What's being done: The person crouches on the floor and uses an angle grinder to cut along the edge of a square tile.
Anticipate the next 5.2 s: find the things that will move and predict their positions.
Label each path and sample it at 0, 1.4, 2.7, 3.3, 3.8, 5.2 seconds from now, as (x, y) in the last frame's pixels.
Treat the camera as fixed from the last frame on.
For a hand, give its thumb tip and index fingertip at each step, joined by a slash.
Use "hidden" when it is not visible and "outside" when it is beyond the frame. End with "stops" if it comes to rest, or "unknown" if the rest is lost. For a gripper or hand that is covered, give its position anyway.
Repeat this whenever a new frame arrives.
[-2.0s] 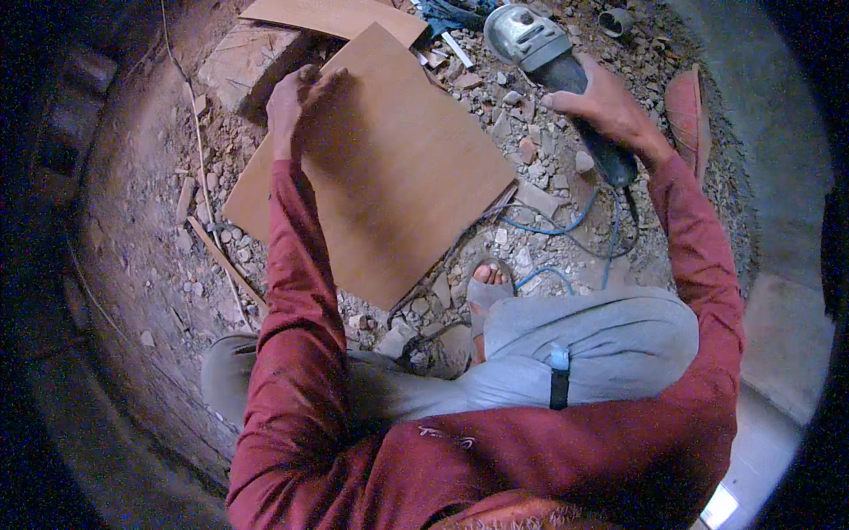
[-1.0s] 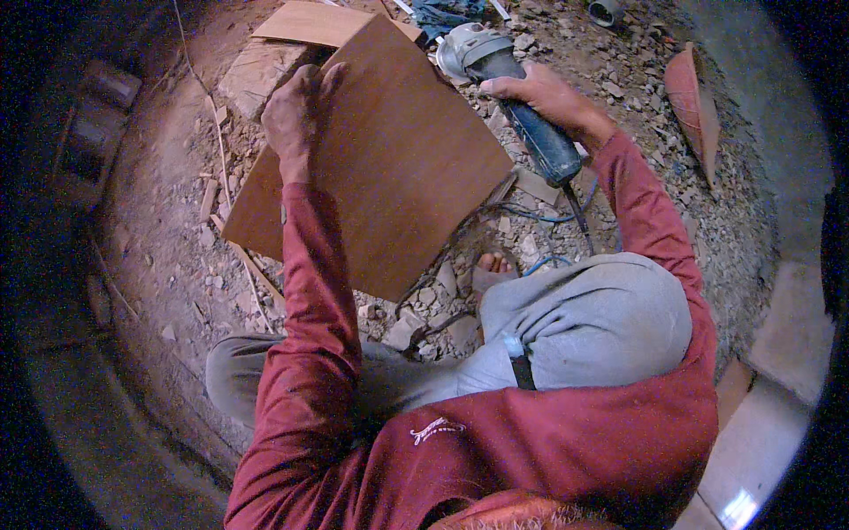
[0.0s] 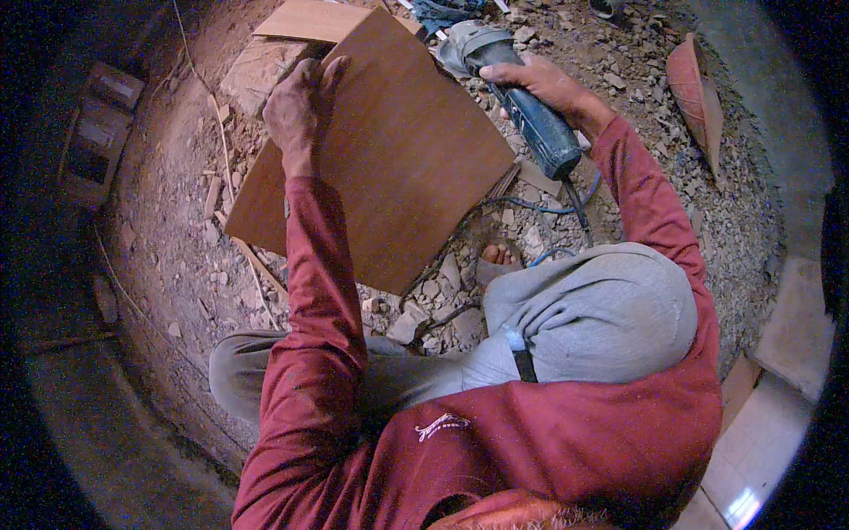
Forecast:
blue angle grinder: (515, 93) (518, 90) (512, 91) (518, 81) (517, 92) (499, 84)
right hand: (484, 75)/(497, 82) (487, 72)/(504, 82) (483, 76)/(499, 83) (487, 61)/(505, 78) (498, 110)/(515, 81) (476, 91)/(490, 74)

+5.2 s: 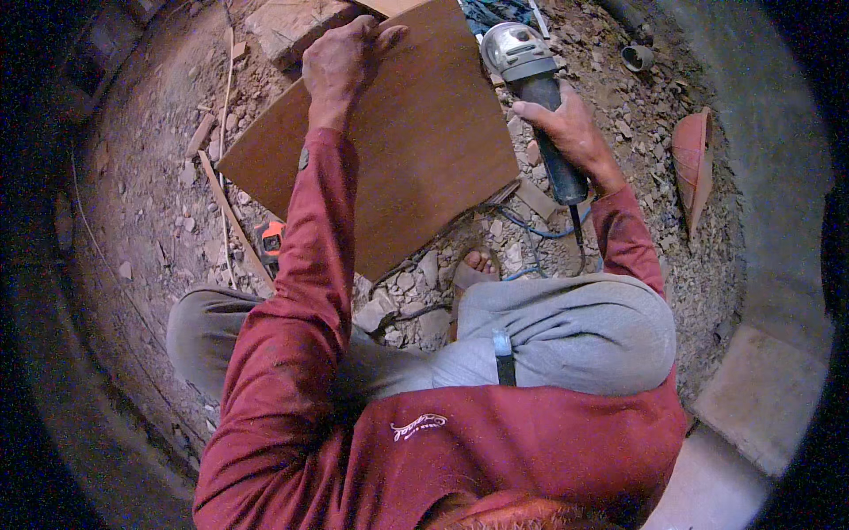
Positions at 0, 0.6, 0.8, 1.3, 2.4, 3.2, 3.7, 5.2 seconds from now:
left hand: (406, 32)/(369, 34) (408, 30)/(369, 34) (409, 30)/(370, 35) (377, 33)/(375, 21) (390, 30)/(371, 29) (365, 33)/(363, 24) (388, 31)/(377, 25) (400, 27)/(373, 33)
right hand: (519, 103)/(532, 92) (517, 102)/(534, 91) (518, 103)/(534, 96) (517, 110)/(532, 96) (521, 112)/(535, 86) (519, 118)/(533, 88) (525, 121)/(535, 89) (533, 127)/(541, 92)

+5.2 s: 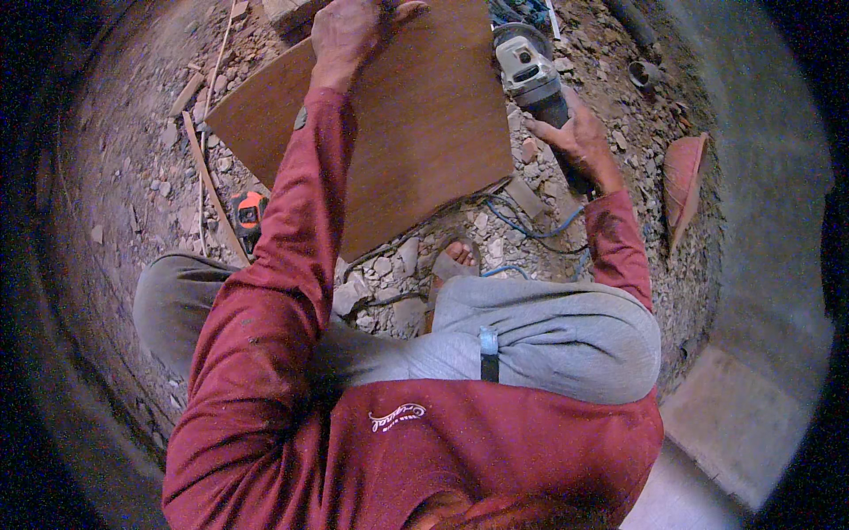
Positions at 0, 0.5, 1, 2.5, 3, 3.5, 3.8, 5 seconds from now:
brown square tile: (382, 114) (373, 116) (391, 95) outside stops
blue angle grinder: (547, 106) (565, 100) (598, 127) (527, 60) stops
left hand: (412, 3)/(382, 6) (352, 3)/outside outside outside stops
right hand: (532, 124)/(545, 90) (545, 107)/(555, 93) (593, 120)/(583, 122) (536, 101)/(561, 60) (546, 101)/(559, 57) (528, 98)/(560, 57) (529, 96)/(558, 55) (545, 100)/(555, 53)

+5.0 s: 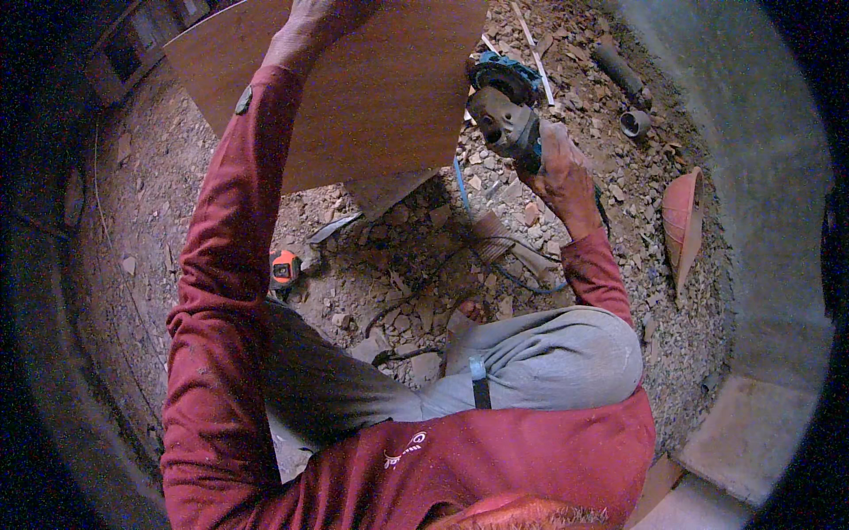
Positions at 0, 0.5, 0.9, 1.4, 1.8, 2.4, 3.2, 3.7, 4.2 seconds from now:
blue angle grinder: (516, 131) (516, 131) (511, 134) (550, 135) (547, 121) stops
right hand: (538, 167)/(543, 124) (523, 162)/(541, 120) (523, 174)/(538, 127) (529, 143)/(535, 132) (536, 100)/(539, 115) (530, 98)/(536, 114) (526, 98)/(535, 114) stops

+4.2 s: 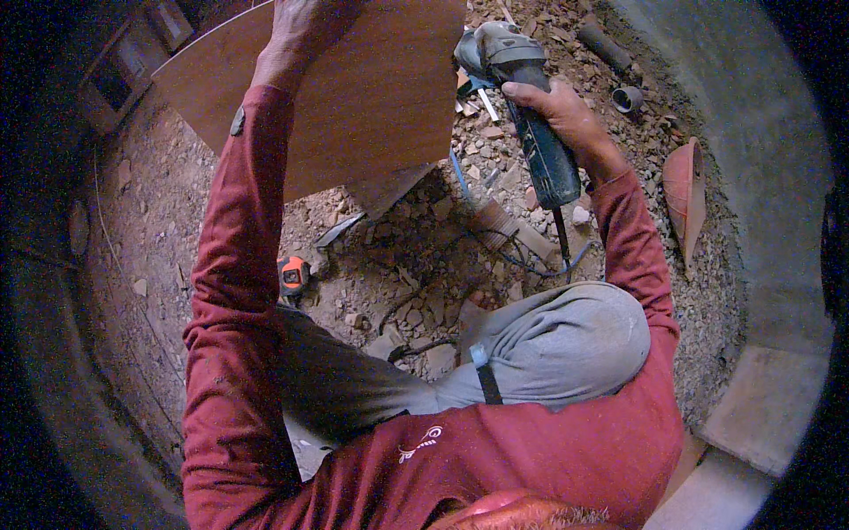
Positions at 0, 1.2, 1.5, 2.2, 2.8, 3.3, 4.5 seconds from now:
right hand: (506, 88)/(518, 111) (501, 91)/(515, 106) (501, 92)/(512, 104) (495, 109)/(505, 97) (490, 108)/(503, 88) stops

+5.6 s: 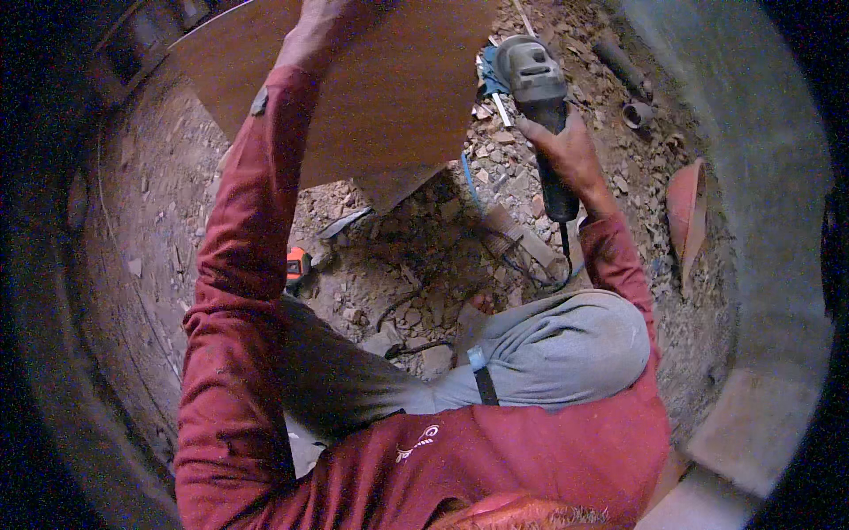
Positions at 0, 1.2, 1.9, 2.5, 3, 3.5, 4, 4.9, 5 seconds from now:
blue angle grinder: (545, 117) (532, 138) (522, 136) (529, 136) (524, 132) (529, 132) (530, 130) (532, 132) (534, 136)
right hand: (523, 120)/(534, 114) (548, 108)/(510, 118) (538, 102)/(501, 116) (544, 106)/(508, 118) (536, 104)/(504, 118) (538, 106)/(508, 120) (539, 105)/(510, 119) (543, 107)/(513, 121) (543, 108)/(517, 127)

